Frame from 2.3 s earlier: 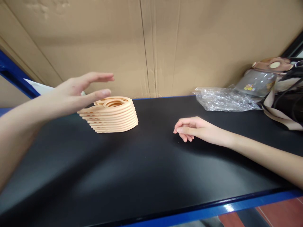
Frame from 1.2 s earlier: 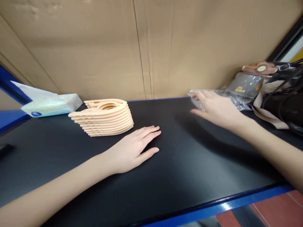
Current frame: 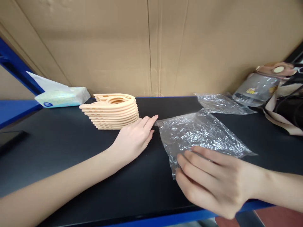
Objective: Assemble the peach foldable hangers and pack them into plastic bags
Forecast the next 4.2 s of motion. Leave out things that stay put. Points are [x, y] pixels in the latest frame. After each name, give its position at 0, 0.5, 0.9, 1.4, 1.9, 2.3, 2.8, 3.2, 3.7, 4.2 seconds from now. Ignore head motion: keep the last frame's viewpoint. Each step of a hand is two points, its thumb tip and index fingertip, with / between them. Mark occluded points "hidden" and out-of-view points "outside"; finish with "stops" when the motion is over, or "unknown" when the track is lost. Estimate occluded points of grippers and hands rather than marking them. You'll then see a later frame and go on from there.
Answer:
clear plastic bag: [199, 137] [199, 140] [199, 146] [194, 144] [200, 150] [198, 143] [193, 144] [189, 147] [185, 147] [183, 151]
left hand: [152, 129]/[157, 116] [152, 128]/[148, 130] [149, 127]/[145, 132] [145, 126]/[152, 122] [166, 161]/[160, 126] [162, 152]/[158, 126] [164, 172]/[155, 123] [157, 175]/[152, 125] [144, 186]/[153, 123] [115, 108]/[115, 89]
right hand: [184, 181]/[178, 174] [186, 184]/[193, 187] [195, 196]/[189, 205] [188, 200]/[182, 178] [207, 127]/[217, 131] [194, 132]/[198, 139] [190, 160]/[170, 125] [205, 158]/[179, 132] [217, 150]/[189, 127] [203, 130]/[200, 128]

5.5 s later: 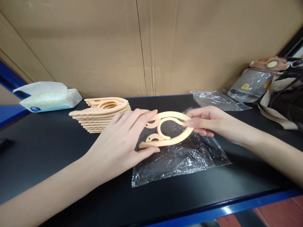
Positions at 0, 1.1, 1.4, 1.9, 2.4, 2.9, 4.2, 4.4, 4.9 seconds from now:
peach foldable hanger: [166, 129] [167, 129] [167, 129] [169, 129] [169, 128] [169, 130] [171, 135] stops
left hand: [158, 145]/[157, 114] [151, 141]/[155, 117] [151, 141]/[155, 118] [151, 140]/[147, 136] [152, 141]/[149, 138] [151, 142]/[151, 135] [155, 150]/[155, 145] stops
right hand: [183, 124]/[186, 132] [183, 123]/[191, 131] [182, 125]/[189, 131] [185, 127]/[189, 131] [183, 126]/[188, 130] [182, 126]/[188, 133] [177, 157]/[171, 134] [176, 158]/[170, 136] [176, 158]/[172, 139]

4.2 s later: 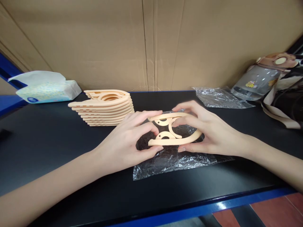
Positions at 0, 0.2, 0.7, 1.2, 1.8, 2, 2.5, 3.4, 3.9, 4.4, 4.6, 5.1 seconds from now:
clear plastic bag: [178, 151] [178, 151] [178, 151] [178, 151] [178, 151] [178, 151] [178, 151] [178, 151] [180, 144] [178, 145] [179, 145] [180, 146]
peach foldable hanger: [174, 129] [174, 129] [173, 131] [173, 131] [173, 131] [173, 131] [173, 131] [179, 126] [212, 119] [205, 118] [203, 118] [186, 129]
left hand: [158, 144]/[157, 138] [158, 144]/[156, 138] [158, 144]/[157, 139] [158, 145]/[157, 140] [158, 144]/[157, 142] [158, 145]/[157, 141] [158, 145]/[157, 142] [160, 147]/[165, 113] [158, 145]/[159, 119] [161, 150]/[160, 122] [162, 152]/[160, 122] [162, 154]/[161, 127]
right hand: [179, 151]/[174, 128] [179, 152]/[173, 130] [178, 152]/[174, 134] [178, 153]/[173, 132] [178, 152]/[173, 131] [178, 152]/[173, 132] [178, 152]/[173, 131] [184, 140]/[184, 114] [213, 125]/[210, 108] [208, 129]/[207, 110] [206, 131]/[204, 112] [191, 143]/[189, 122]

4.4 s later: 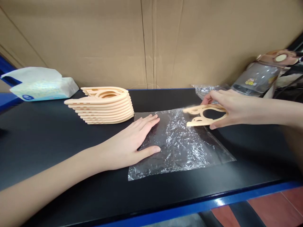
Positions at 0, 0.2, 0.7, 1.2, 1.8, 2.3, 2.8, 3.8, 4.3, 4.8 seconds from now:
peach foldable hanger: [205, 115] [203, 116] [186, 127] [184, 128] [166, 125] [159, 124] [156, 122] stops
left hand: [160, 148]/[159, 119] [161, 150]/[159, 120] [162, 151]/[160, 125] [162, 150]/[165, 128] [162, 149]/[168, 130] [162, 149]/[169, 130] [162, 150]/[169, 128] [151, 131]/[151, 131] [150, 133]/[161, 131] [149, 129]/[151, 119]
right hand: [208, 127]/[207, 107] [205, 129]/[204, 109] [190, 141]/[188, 119] [199, 136]/[197, 120] [182, 131]/[186, 115] [175, 130]/[177, 112] [174, 128]/[173, 105] [174, 130]/[170, 102] [175, 123]/[171, 102] [182, 116]/[178, 100]

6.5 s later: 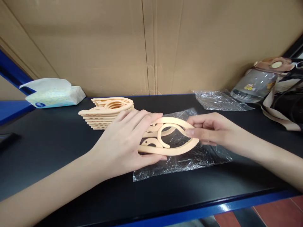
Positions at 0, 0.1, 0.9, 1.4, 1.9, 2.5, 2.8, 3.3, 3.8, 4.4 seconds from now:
clear plastic bag: [179, 158] [179, 158] [179, 158] [176, 145] [173, 145] [175, 144] [175, 144] [176, 144] [176, 143] [179, 145]
peach foldable hanger: [168, 136] [169, 133] [180, 133] [219, 124] [194, 143] [179, 149] [174, 150] [165, 150] [163, 149] [162, 150]
left hand: [165, 154]/[161, 118] [161, 149]/[159, 115] [166, 148]/[163, 115] [139, 160]/[144, 133] [140, 165]/[145, 134] [141, 163]/[146, 135] [145, 163]/[144, 132] [145, 164]/[144, 132] [147, 164]/[145, 133] [133, 140]/[135, 114]
right hand: [182, 133]/[188, 142] [184, 129]/[189, 138] [184, 147]/[170, 117] [218, 133]/[209, 109] [203, 155]/[190, 127] [201, 155]/[189, 127] [200, 155]/[188, 128] [188, 158]/[179, 132] [188, 155]/[177, 129] [195, 138]/[184, 119]

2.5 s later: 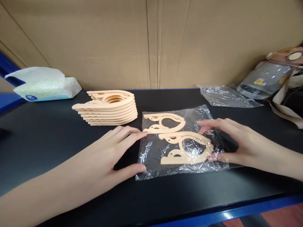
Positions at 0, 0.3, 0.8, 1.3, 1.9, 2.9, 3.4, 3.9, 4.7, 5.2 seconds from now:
peach foldable hanger: [186, 148] [181, 150] [171, 150] [168, 149] stops
peach foldable hanger: [107, 99] [107, 99] [107, 99] [107, 99] [107, 99] [108, 99] [110, 93] [177, 130] stops
left hand: [145, 164]/[149, 133] [148, 163]/[147, 129] [149, 165]/[146, 129] [150, 164]/[147, 130] [135, 140]/[137, 109] [108, 108]/[106, 92] [109, 105]/[108, 81] [171, 150]/[170, 112] [167, 147]/[168, 110] [166, 149]/[167, 112]
right hand: [210, 155]/[197, 124] [209, 155]/[197, 125] [196, 158]/[186, 130] [196, 155]/[184, 126] [204, 137]/[192, 115] [196, 132]/[188, 99] [204, 111]/[196, 99] [190, 127]/[193, 139] [191, 128]/[194, 137] [189, 132]/[192, 138]

